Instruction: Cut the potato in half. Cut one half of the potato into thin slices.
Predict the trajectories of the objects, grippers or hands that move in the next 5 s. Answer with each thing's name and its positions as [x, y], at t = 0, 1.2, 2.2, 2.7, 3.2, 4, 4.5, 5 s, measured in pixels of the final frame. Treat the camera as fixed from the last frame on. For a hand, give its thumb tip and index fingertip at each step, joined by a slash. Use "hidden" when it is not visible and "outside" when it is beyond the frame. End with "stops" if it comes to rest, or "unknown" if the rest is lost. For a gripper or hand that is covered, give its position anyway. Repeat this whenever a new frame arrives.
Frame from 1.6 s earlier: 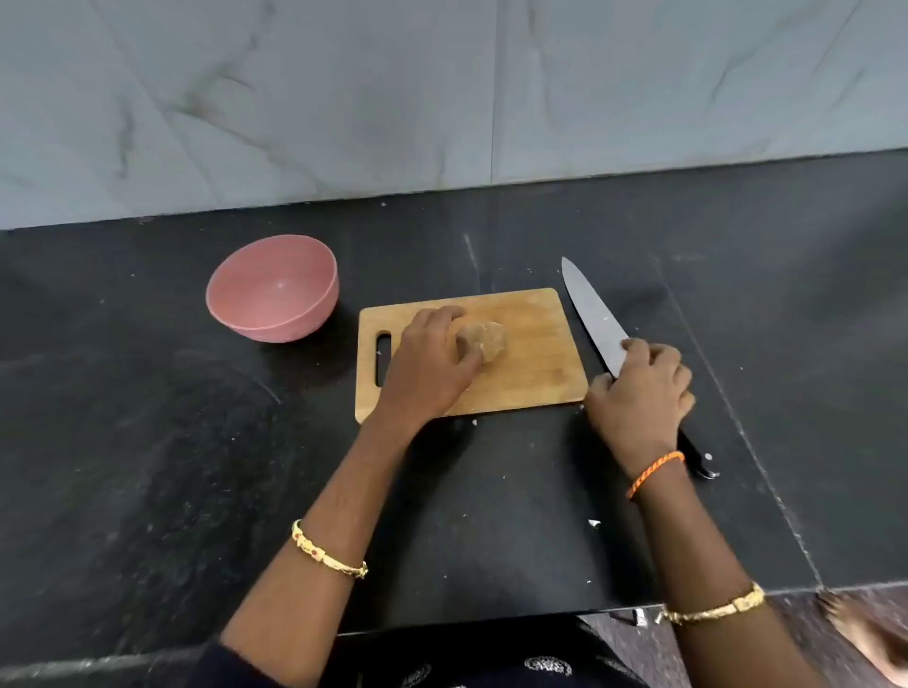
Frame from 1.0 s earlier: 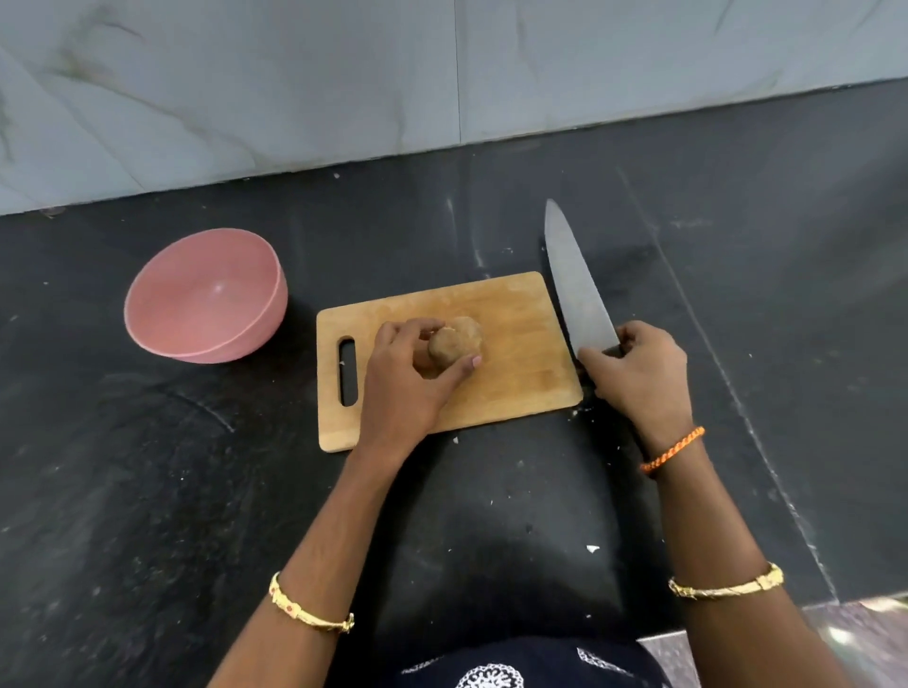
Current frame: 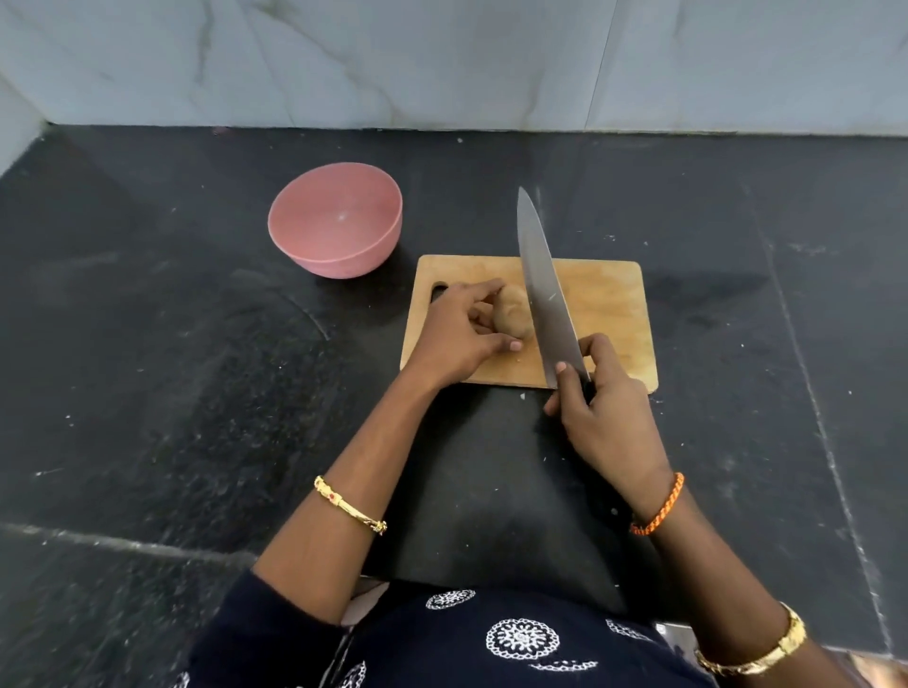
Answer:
large kitchen knife with black handle: [556, 335] [550, 306] [556, 350] [598, 271] [509, 253] [624, 307] [599, 343] [597, 344]
brown potato: [512, 312] [527, 303] [513, 297] [500, 304] [456, 308] [553, 337] stops
potato half with yellow cut face: hidden hidden [546, 294] [546, 294] [481, 278] stops
left hand: [520, 347]/[500, 277] [530, 328]/[515, 273] [521, 317]/[514, 271] [514, 333]/[496, 278] [485, 334]/[450, 281] [553, 359]/[551, 298] [553, 334]/[542, 322] [576, 362]/[535, 304]
right hand: [561, 362]/[562, 359] [549, 347]/[555, 358] [570, 384]/[570, 391] [571, 289]/[590, 303] [473, 274]/[499, 280] [627, 309]/[634, 349] [613, 358]/[623, 400] [613, 353]/[599, 377]

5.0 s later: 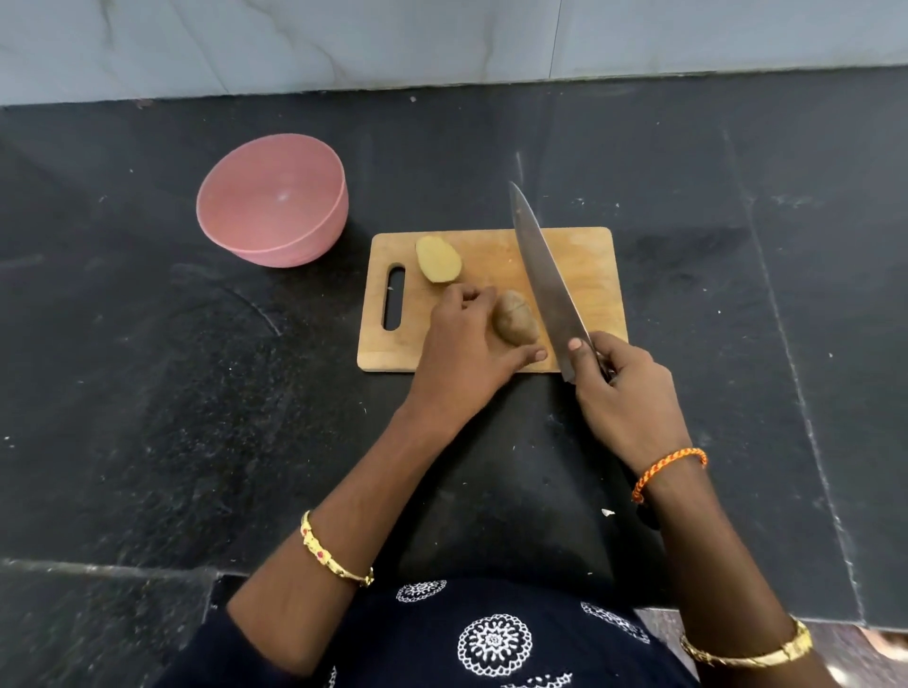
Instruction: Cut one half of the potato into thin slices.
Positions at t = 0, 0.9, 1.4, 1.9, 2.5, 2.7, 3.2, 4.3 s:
large kitchen knife with black handle: [563, 323] [552, 309] [546, 336] [562, 310] [544, 304] [539, 306] [557, 320] [559, 346]
left hand: [541, 344]/[497, 282] [527, 326]/[508, 267] [526, 324]/[506, 266] [524, 326]/[505, 271] [524, 324]/[505, 268] [524, 324]/[505, 269] [523, 323]/[502, 274] [521, 325]/[501, 277]
right hand: [580, 334]/[566, 359] [561, 315]/[560, 349] [553, 363]/[564, 376] [574, 322]/[584, 358] [550, 322]/[553, 341] [544, 328]/[553, 345] [570, 345]/[575, 372] [575, 371]/[582, 400]

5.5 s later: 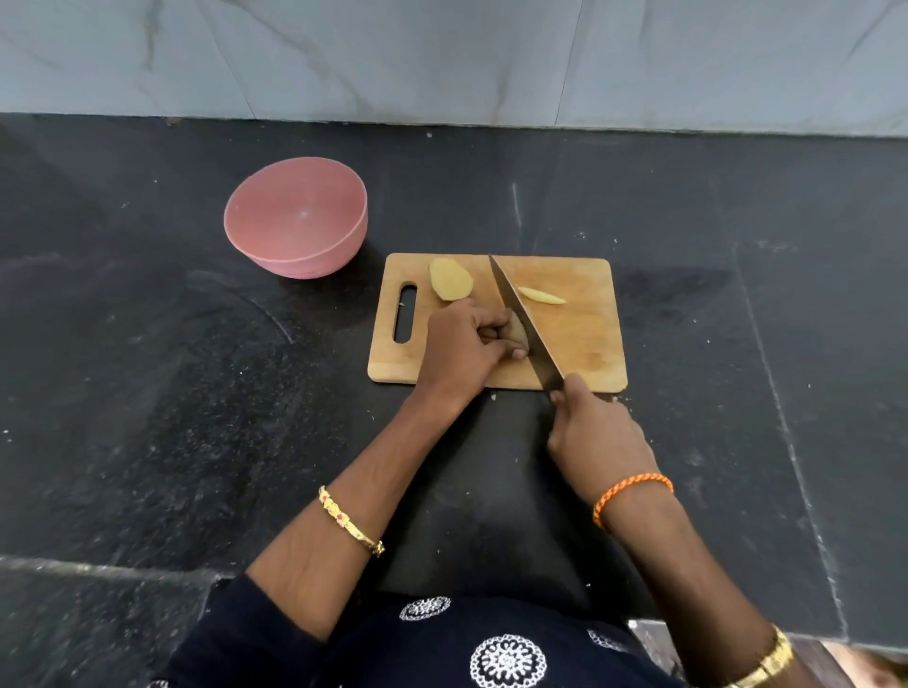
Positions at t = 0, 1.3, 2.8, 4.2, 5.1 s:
large kitchen knife with black handle: [542, 360] [530, 330] [531, 330] [551, 355] [548, 360]
right hand: [557, 397]/[565, 406] [547, 366]/[550, 372] [542, 353]/[550, 366] [561, 378]/[567, 407] [558, 383]/[567, 410]

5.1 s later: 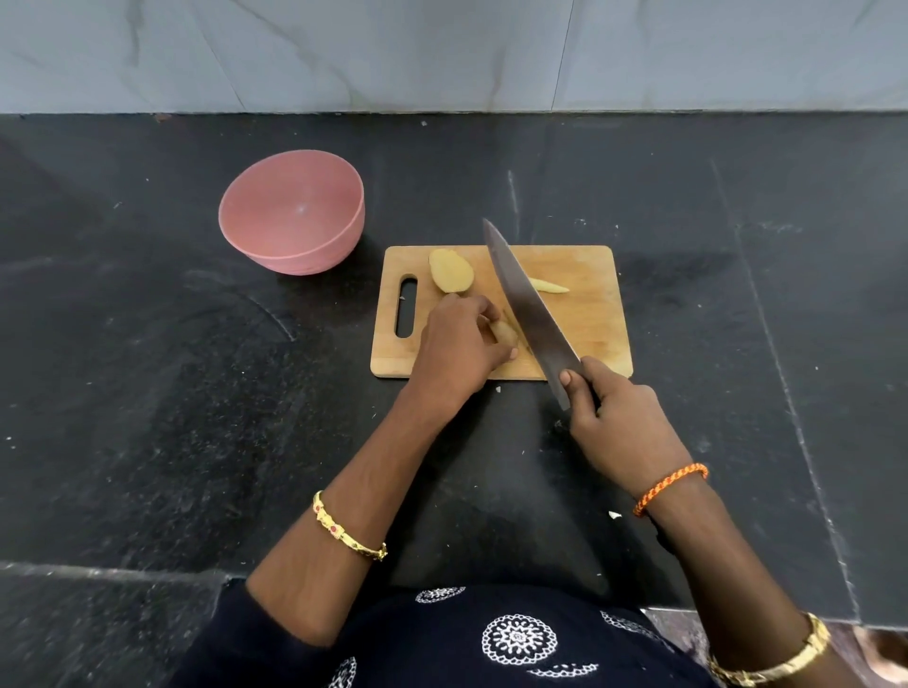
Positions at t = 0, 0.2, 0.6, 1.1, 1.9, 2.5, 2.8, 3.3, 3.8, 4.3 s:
large kitchen knife with black handle: [553, 349] [541, 351] [531, 346] [552, 356] [546, 374] [541, 358] [537, 358] [542, 365] [554, 396] [590, 365]
brown potato: [504, 333] [498, 335] [502, 334] [502, 335] [505, 331] [502, 329] [502, 330] [503, 329] [502, 329] [501, 311]
left hand: [517, 345]/[503, 313] [509, 348]/[495, 309] [505, 342]/[493, 308] [515, 346]/[493, 312] [504, 339]/[496, 308] [508, 343]/[492, 311] [503, 340]/[492, 310] [504, 341]/[494, 312] [500, 340]/[492, 310] [514, 319]/[504, 301]
right hand: [564, 371]/[574, 399] [552, 371]/[559, 396] [551, 380]/[558, 390] [566, 384]/[571, 402] [563, 403]/[571, 417] [555, 384]/[565, 402] [550, 386]/[561, 401] [553, 394]/[563, 410] [573, 431]/[582, 447] [603, 384]/[617, 418]

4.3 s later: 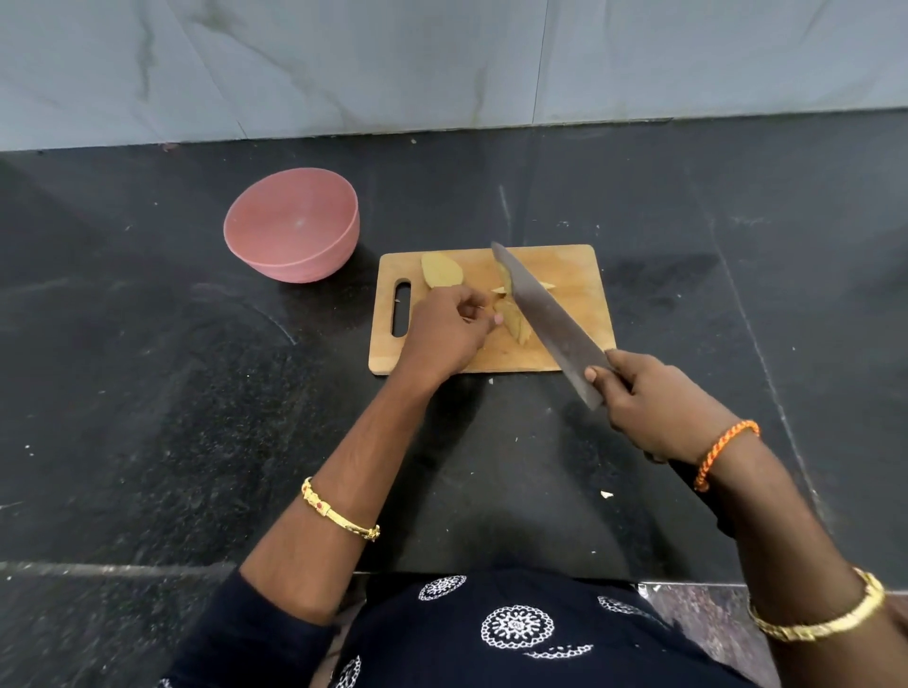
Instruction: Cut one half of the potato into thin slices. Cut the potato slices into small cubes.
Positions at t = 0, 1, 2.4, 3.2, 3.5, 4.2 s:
large kitchen knife with black handle: [573, 349] [553, 378] [589, 358] [612, 355] [616, 352] [607, 354]
left hand: [502, 313]/[492, 297] [489, 320]/[484, 331] [496, 267]/[505, 266] [517, 282]/[521, 249] [516, 294]/[543, 270] [503, 312]/[532, 296]
right hand: [587, 367]/[601, 397] [576, 402]/[587, 426] [598, 365]/[593, 393] [618, 366]/[626, 392] [623, 363]/[632, 393] [613, 364]/[612, 391]

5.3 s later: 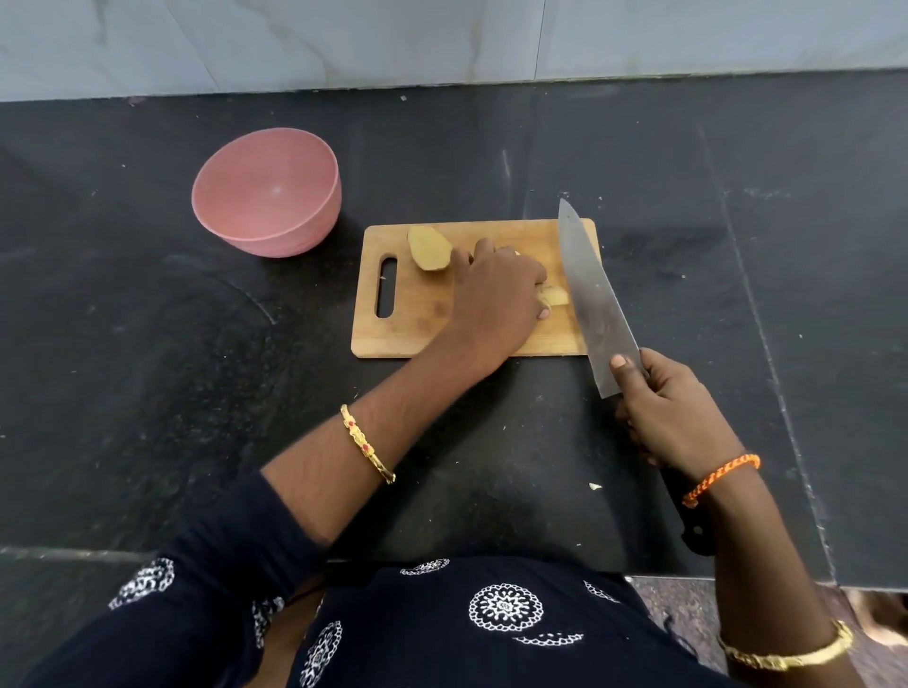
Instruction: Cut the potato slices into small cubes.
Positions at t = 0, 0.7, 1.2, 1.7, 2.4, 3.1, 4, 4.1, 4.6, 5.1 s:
large kitchen knife with black handle: [610, 340] [612, 334] [609, 338] [594, 329] [618, 339] [586, 328] [589, 349] [593, 338] [581, 318] [568, 331]
left hand: [549, 293]/[546, 270] [551, 301]/[554, 268] [525, 299]/[530, 266] [547, 298]/[527, 266] [547, 292]/[534, 269] [538, 289]/[536, 271] [536, 288]/[533, 269] [535, 289]/[533, 268] [527, 291]/[531, 268] [528, 297]/[532, 271]
right hand: [613, 354]/[607, 388] [619, 350]/[612, 383] [621, 359]/[625, 394] [607, 361]/[616, 379] [627, 356]/[635, 393] [590, 359]/[591, 383] [602, 379]/[604, 400] [603, 368]/[603, 392] [592, 344]/[594, 369] [576, 364]/[586, 376]

